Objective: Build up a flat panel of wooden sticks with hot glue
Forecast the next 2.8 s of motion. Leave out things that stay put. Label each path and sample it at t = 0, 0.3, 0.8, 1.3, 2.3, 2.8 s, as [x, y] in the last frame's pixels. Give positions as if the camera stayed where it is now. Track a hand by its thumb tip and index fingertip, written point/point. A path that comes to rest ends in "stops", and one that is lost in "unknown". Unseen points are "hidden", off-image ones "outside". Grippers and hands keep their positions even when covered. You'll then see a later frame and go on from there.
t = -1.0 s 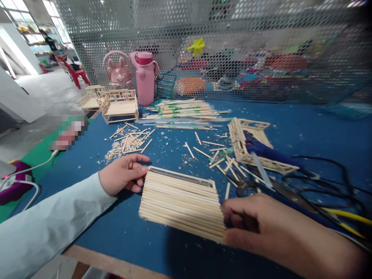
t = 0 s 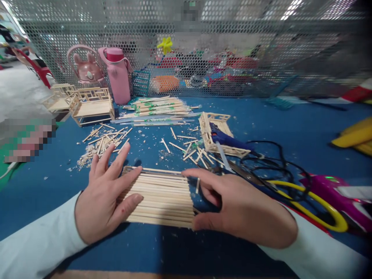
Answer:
left hand: [136, 191]/[142, 169] [136, 192]/[143, 171] [137, 192]/[143, 172] [116, 175]/[129, 156] [104, 143]/[111, 139] [112, 148]/[118, 143]
right hand: [188, 222]/[182, 175] [188, 221]/[180, 178] [188, 218]/[177, 178] [177, 137]/[175, 134] unknown

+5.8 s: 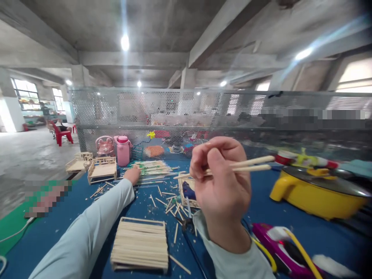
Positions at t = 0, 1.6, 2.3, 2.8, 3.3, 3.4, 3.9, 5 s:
clear and green plastic wrappers: hidden [138, 179] [72, 164] [87, 165] [98, 166] [99, 166] [106, 165] [122, 173]
bunch of wooden chopsticks: [241, 166] [140, 170] [129, 187] [134, 200] stops
pair of wooden chopsticks: hidden hidden hidden hidden hidden hidden [119, 170] [173, 156]
right hand: [213, 146]/[211, 147] [142, 165]/[137, 166] [141, 197]/[150, 207] [132, 188]/[132, 178] [144, 175]/[146, 171] [144, 174]/[146, 170] [119, 171]/[121, 173] [186, 148]/[180, 153]

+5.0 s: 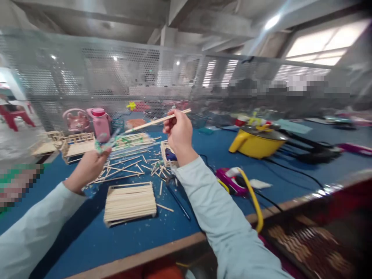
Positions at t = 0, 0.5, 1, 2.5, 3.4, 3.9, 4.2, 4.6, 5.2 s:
clear and green plastic wrappers: [105, 145] [61, 152] [90, 152] [127, 162] [128, 175] [125, 176] [127, 173] [127, 175] [128, 171]
pair of wooden chopsticks: [158, 121] [157, 142] hidden hidden hidden hidden hidden hidden hidden
left hand: [111, 149]/[102, 162] [71, 148]/[71, 163] [101, 153]/[96, 167] unknown
right hand: [172, 112]/[166, 118] [161, 138]/[159, 140] [147, 146]/[159, 135] [137, 165]/[141, 165] [131, 176]/[127, 174] [128, 180]/[125, 184] [127, 168]/[132, 176] [125, 171]/[133, 175] [126, 171]/[129, 173]

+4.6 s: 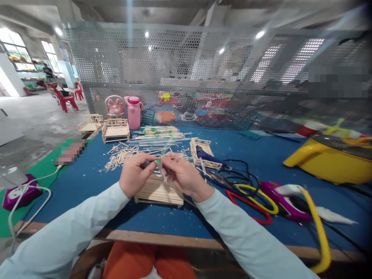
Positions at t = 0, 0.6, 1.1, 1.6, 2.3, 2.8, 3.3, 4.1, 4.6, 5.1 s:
clear and green plastic wrappers: [160, 162] [162, 159] [164, 168] [163, 161] [161, 161] [158, 169] [150, 162] hidden hidden hidden
left hand: [154, 162]/[158, 161] [162, 167]/[164, 170] [158, 170]/[162, 173] [154, 161]/[159, 161] [161, 164]/[158, 171] [161, 159]/[159, 167] [149, 148]/[145, 152] [145, 163]/[142, 168] [144, 169]/[144, 167] [139, 165]/[140, 166]
right hand: [161, 157]/[165, 164] [162, 158]/[163, 161] [165, 156]/[165, 158] [161, 157]/[163, 159] [156, 165]/[151, 159] [162, 162]/[161, 161] [161, 172]/[155, 174] unknown

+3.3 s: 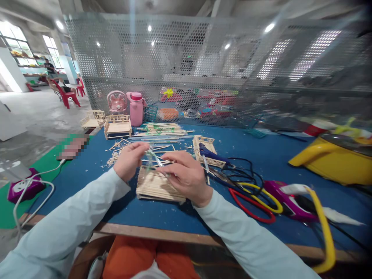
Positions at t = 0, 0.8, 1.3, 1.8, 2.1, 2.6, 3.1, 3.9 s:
single wooden stick: hidden hidden [157, 160] [157, 160] [161, 164] [163, 170] [165, 171] [166, 170]
left hand: [152, 144]/[148, 148] [148, 159]/[145, 164] [146, 165]/[147, 163] [142, 162]/[143, 163] [145, 164]/[145, 166] [146, 164]/[147, 166] [146, 168]/[145, 168] [141, 165]/[141, 163]

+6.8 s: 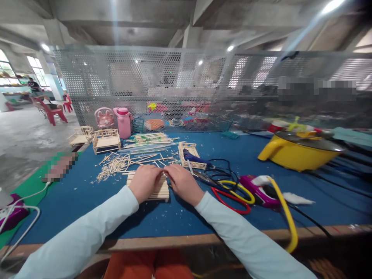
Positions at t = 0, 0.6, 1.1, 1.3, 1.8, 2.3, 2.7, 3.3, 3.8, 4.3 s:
blue-handled cutting pliers: hidden [191, 183] [196, 170] [176, 153] [167, 146] [163, 160] [162, 164] [160, 167] [174, 152] [200, 202]
single wooden stick: [162, 170] [161, 171] [165, 172] [169, 177] [169, 172] [144, 147] [150, 151] [150, 156] [147, 159] [144, 162]
left hand: [160, 173]/[164, 175] [157, 173]/[159, 174] [156, 173]/[162, 173] [162, 177]/[166, 182] [161, 172]/[164, 179] [141, 152]/[145, 160] [146, 157]/[149, 166] [149, 161]/[147, 173] [143, 158]/[143, 167] [137, 165]/[144, 164]
right hand: [166, 174]/[161, 173] [193, 189]/[201, 198] [201, 184]/[204, 182] [184, 167]/[187, 170] [167, 180]/[151, 160] [177, 173]/[161, 155] [175, 176]/[157, 158] [167, 177]/[158, 168] [173, 166]/[167, 161] [199, 205]/[203, 196]

